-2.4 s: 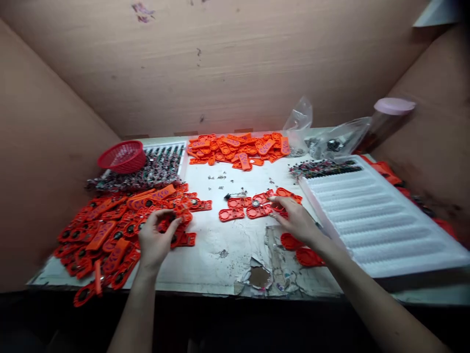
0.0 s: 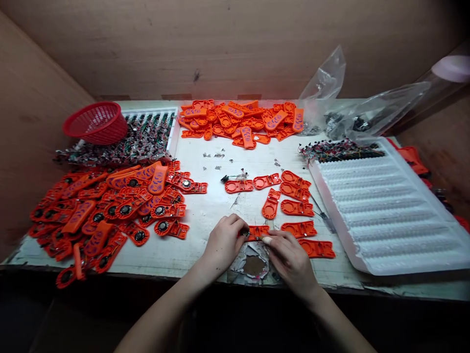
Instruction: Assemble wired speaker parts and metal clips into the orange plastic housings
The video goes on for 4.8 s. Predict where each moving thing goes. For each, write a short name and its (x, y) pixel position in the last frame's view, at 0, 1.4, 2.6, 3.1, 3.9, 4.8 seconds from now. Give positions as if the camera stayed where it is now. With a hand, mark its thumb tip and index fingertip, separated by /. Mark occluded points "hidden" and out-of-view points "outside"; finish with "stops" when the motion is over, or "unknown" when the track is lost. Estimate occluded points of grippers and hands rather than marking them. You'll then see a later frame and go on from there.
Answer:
orange plastic housing: (255, 233) (262, 240) (254, 244) (255, 243) (249, 242) (244, 243)
small round wired speaker: (245, 233) hidden (245, 244) (246, 243) (238, 242) (234, 242)
left hand: (244, 235)/(249, 233) (257, 238)/(263, 238) (256, 244)/(258, 234) (253, 250)/(258, 249) (252, 248)/(256, 249) (250, 247)/(255, 248)
right hand: (271, 249)/(261, 240) (281, 245)/(273, 231) (271, 243)/(275, 253) (269, 242)/(276, 252) (266, 243)/(275, 252) (265, 242)/(268, 251)

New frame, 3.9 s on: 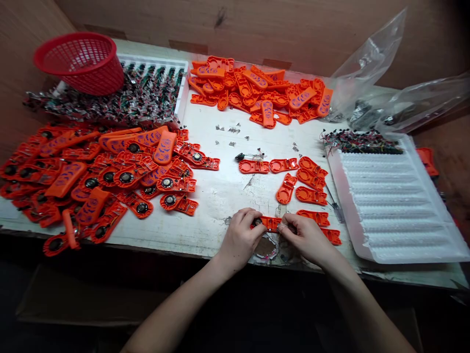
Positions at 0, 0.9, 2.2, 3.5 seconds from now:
orange plastic housing: (267, 224) (261, 224) (174, 185) (174, 185)
small round wired speaker: (257, 223) (252, 223) (163, 183) (163, 183)
left hand: (265, 230)/(268, 231) (264, 229)/(268, 230) (244, 164)/(247, 150) (300, 188)/(298, 169)
right hand: (279, 226)/(289, 235) (276, 225)/(280, 234) (254, 155)/(249, 146) (343, 187)/(309, 182)

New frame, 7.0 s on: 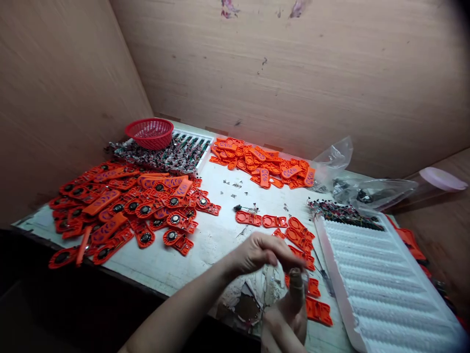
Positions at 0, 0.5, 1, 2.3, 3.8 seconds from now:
orange plastic housing: (249, 219) (249, 219) (249, 219) (256, 254) (264, 260)
small round wired speaker: (237, 208) (246, 212) (261, 213) (259, 254) hidden
left hand: (285, 259)/(296, 261) (244, 216)/(252, 212) (259, 210)/(258, 213) (257, 258)/(261, 250) (257, 267)/(261, 256)
right hand: (300, 288)/(273, 273) (269, 239)/(266, 223) (270, 216)/(271, 207) (262, 257)/(256, 259) (279, 275)/(280, 260)

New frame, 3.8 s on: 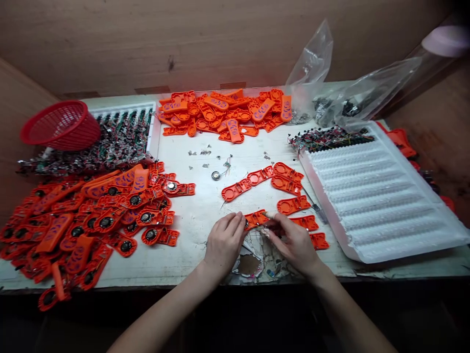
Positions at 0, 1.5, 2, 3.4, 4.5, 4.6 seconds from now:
orange plastic housing: (253, 221) (259, 225) (258, 225) (253, 230) (181, 215) (172, 213)
small round wired speaker: hidden (249, 226) (247, 227) (247, 232) (175, 216) (167, 214)
left hand: (246, 231)/(248, 219) (256, 232)/(259, 219) (257, 232)/(257, 220) (257, 233)/(257, 222) (205, 205)/(201, 193) (225, 200)/(224, 191)
right hand: (268, 231)/(265, 218) (274, 230)/(282, 240) (272, 225)/(281, 234) (269, 226)/(272, 229) (233, 186)/(226, 180) (219, 180)/(213, 180)

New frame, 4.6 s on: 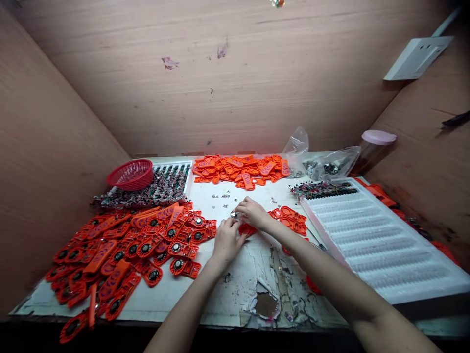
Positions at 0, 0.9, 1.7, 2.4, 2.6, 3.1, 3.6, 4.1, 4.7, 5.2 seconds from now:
orange plastic housing: (248, 229) (248, 266) (257, 264) (259, 264) (259, 263) (260, 263) (259, 265) (259, 264) (261, 266) (260, 268)
small round wired speaker: (234, 215) (247, 266) hidden hidden hidden hidden (253, 271) hidden hidden hidden
left hand: (244, 233)/(244, 225) (247, 272)/(250, 259) (249, 273)/(254, 262) (262, 271)/(266, 260) (262, 270)/(267, 259) (265, 272)/(267, 271) (262, 270)/(256, 260) (261, 275)/(263, 270) stops
right hand: (240, 216)/(234, 216) (255, 265)/(253, 269) (268, 285)/(265, 280) (271, 272)/(272, 271) (269, 270)/(270, 277) (273, 270)/(274, 277) (271, 266)/(274, 272) (270, 260)/(274, 269) (269, 262)/(273, 269) (269, 263)/(268, 266)

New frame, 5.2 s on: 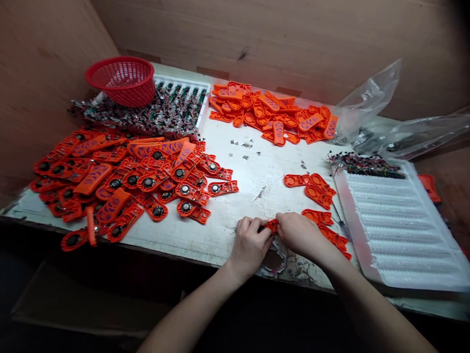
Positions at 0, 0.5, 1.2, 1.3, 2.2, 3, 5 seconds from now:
white ribbed tray of wired speakers: (394, 222) (394, 222) (394, 222) (394, 222) (394, 222) (394, 222) (459, 239)
orange plastic housing: (318, 196) (318, 196) (318, 196) (318, 196) (323, 191) (305, 192) (305, 192)
orange plastic housing: (332, 236) hidden hidden hidden (306, 212) (283, 182) (295, 187)
orange plastic housing: (330, 254) (330, 254) (330, 254) (330, 254) (289, 224) (267, 197) (286, 205)
left hand: (273, 234)/(274, 233) (272, 234)/(272, 235) (270, 233)/(270, 232) (272, 234)/(272, 233) (323, 211)/(330, 186) (282, 196)/(286, 173) (406, 141)/(376, 159)
right hand: (282, 225)/(279, 227) (282, 224)/(281, 231) (278, 228)/(292, 228) (278, 228)/(289, 225) (308, 211)/(308, 194) (355, 203)/(357, 183) outside

